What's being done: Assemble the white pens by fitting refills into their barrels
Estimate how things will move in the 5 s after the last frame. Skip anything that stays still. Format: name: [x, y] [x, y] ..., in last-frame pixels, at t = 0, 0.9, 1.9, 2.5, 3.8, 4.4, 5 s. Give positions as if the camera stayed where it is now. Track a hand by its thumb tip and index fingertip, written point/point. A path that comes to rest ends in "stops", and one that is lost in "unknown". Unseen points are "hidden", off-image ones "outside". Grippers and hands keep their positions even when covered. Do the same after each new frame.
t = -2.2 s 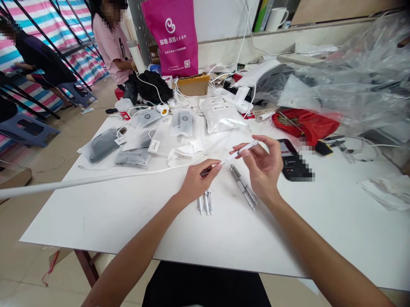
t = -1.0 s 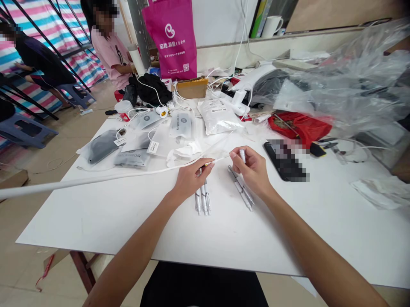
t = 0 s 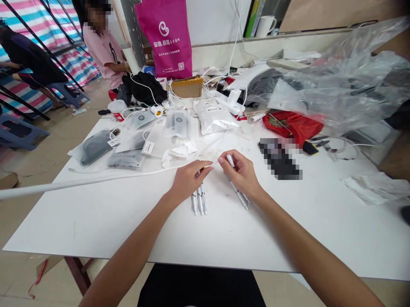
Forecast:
white pen with grey grip: [231, 161] [236, 155] [221, 157] [221, 160] [216, 165] [213, 165] [214, 161]
left hand: [212, 168]/[213, 165] [209, 165]/[209, 166] [209, 166]/[209, 167] [204, 170]/[218, 159] [208, 167]/[212, 164] [210, 169]/[211, 163] [205, 162]/[204, 160]
right hand: [219, 159]/[220, 162] [239, 144]/[229, 149] [226, 151]/[222, 152] [218, 160]/[219, 160] [215, 168]/[212, 166] [215, 168]/[213, 169] [219, 164]/[216, 161]

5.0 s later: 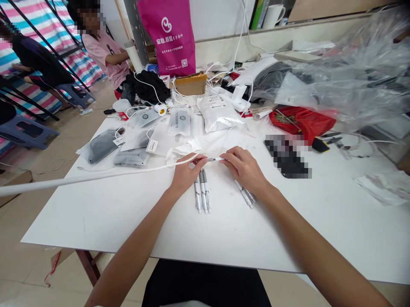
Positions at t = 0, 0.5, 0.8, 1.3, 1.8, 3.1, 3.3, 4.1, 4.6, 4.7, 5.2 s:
white pen with grey grip: [218, 159] [218, 157] [218, 157] [217, 158] [230, 152] [255, 153] [255, 152] [239, 159] [209, 182] [208, 183] [207, 191]
left hand: [208, 160]/[207, 158] [206, 157]/[204, 153] [207, 158]/[205, 155] [207, 158]/[206, 157] [213, 165]/[210, 161] [211, 163]/[212, 159] [211, 163]/[213, 160] [217, 167]/[218, 166] [206, 155]/[205, 155] [208, 157]/[209, 159] [212, 166]/[213, 168]
right hand: [223, 162]/[219, 159] [224, 161]/[220, 157] [224, 162]/[218, 157] [223, 162]/[216, 158] [234, 148]/[235, 148] [282, 131]/[271, 154] [291, 127]/[269, 153] [267, 140]/[247, 165] [205, 205]/[203, 182] [205, 200]/[204, 185] [208, 194]/[211, 193]

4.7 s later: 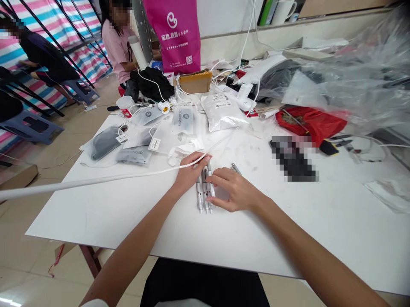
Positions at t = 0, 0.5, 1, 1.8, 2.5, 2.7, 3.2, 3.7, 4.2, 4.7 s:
white pen with grey grip: [211, 183] [209, 193] stops
white pen with grey grip: [236, 169] [236, 169] [236, 169] [236, 169] [236, 169] [250, 188] [242, 177] [232, 171] [227, 174] [222, 165]
left hand: [212, 157]/[212, 159] [216, 166]/[216, 168] [215, 168]/[213, 171] [214, 169]/[211, 172] [212, 171]/[212, 170] [212, 170]/[213, 170] [211, 170]/[214, 169] [213, 163]/[214, 166] [217, 163]/[220, 161] [207, 153]/[215, 152]
right hand: [207, 201]/[206, 186] [211, 195]/[213, 194] [211, 195]/[214, 194] [213, 194]/[211, 193] [225, 180]/[227, 180] [235, 175]/[241, 176] [232, 174]/[235, 177] [236, 150]/[237, 158] [221, 160]/[223, 168] [221, 161]/[220, 173]

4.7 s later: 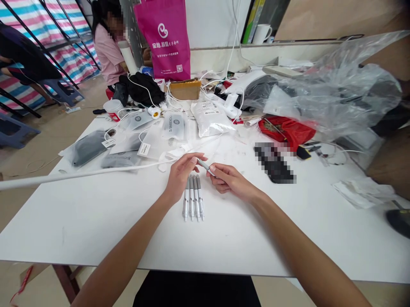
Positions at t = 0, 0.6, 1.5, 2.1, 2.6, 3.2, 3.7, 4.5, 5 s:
white pen with grey grip: [211, 171] [210, 169] [210, 167] [214, 169] [214, 170] [212, 168] [211, 170] [211, 169] [220, 166]
left hand: [197, 159]/[204, 157] [197, 159]/[204, 161] [197, 157]/[199, 166] [200, 163]/[205, 161] [201, 164]/[204, 162] [200, 162]/[196, 177] [204, 165]/[201, 177] [205, 170]/[209, 171] [196, 164]/[198, 166]
right hand: [211, 167]/[210, 178] [209, 167]/[205, 175] [210, 170]/[209, 170] [215, 170]/[210, 166] [214, 171]/[211, 169] [215, 170]/[211, 169] [212, 171]/[209, 170] [212, 172]/[209, 171] [219, 168]/[214, 167]

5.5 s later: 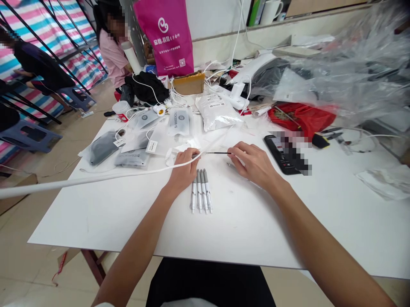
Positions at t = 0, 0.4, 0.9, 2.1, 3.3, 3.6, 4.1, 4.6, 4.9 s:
white pen with grey grip: [234, 155] [232, 157] [229, 159] [235, 151] [227, 153] [225, 153] [227, 151] [241, 155] [224, 172]
thin black pen refill: [215, 153] [215, 156] [214, 158] [206, 154] [210, 163] [207, 165] [207, 164] [200, 161] hidden
left hand: [198, 158]/[200, 156] [200, 159]/[204, 154] [207, 161]/[208, 162] [201, 158]/[204, 159] [213, 165]/[219, 161] [214, 166]/[219, 158] [214, 163]/[216, 164] [206, 160]/[206, 166] [199, 157]/[206, 151]
right hand: [233, 156]/[228, 155] [230, 157]/[226, 157] [227, 160]/[223, 160] [233, 152]/[228, 149] [225, 155]/[227, 145] [227, 154]/[229, 142] [226, 154]/[231, 143] [237, 143]/[239, 144] [213, 176]/[222, 175]

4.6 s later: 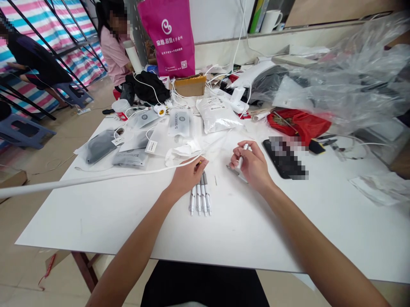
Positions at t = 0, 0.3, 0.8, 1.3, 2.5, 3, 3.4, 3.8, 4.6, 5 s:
white pen with grey grip: [242, 158] [224, 175] [227, 169] [243, 154] [226, 166] [227, 167] [227, 166] [226, 167] [242, 158] [242, 159]
left hand: [207, 162]/[206, 168] [199, 159]/[206, 153] [207, 145]/[209, 148] [215, 150]/[219, 152] [210, 156]/[212, 157] [210, 154]/[209, 157] [215, 159]/[213, 162] [214, 159]/[215, 156] [216, 159]/[214, 168] [217, 161]/[215, 168]
right hand: [238, 146]/[240, 147] [212, 178]/[222, 178] [214, 177]/[220, 180] [235, 146]/[233, 149] [216, 162]/[218, 166] [216, 161]/[216, 167] [218, 161]/[216, 167] [217, 163]/[216, 170] [232, 152]/[232, 152] [231, 152]/[232, 153]

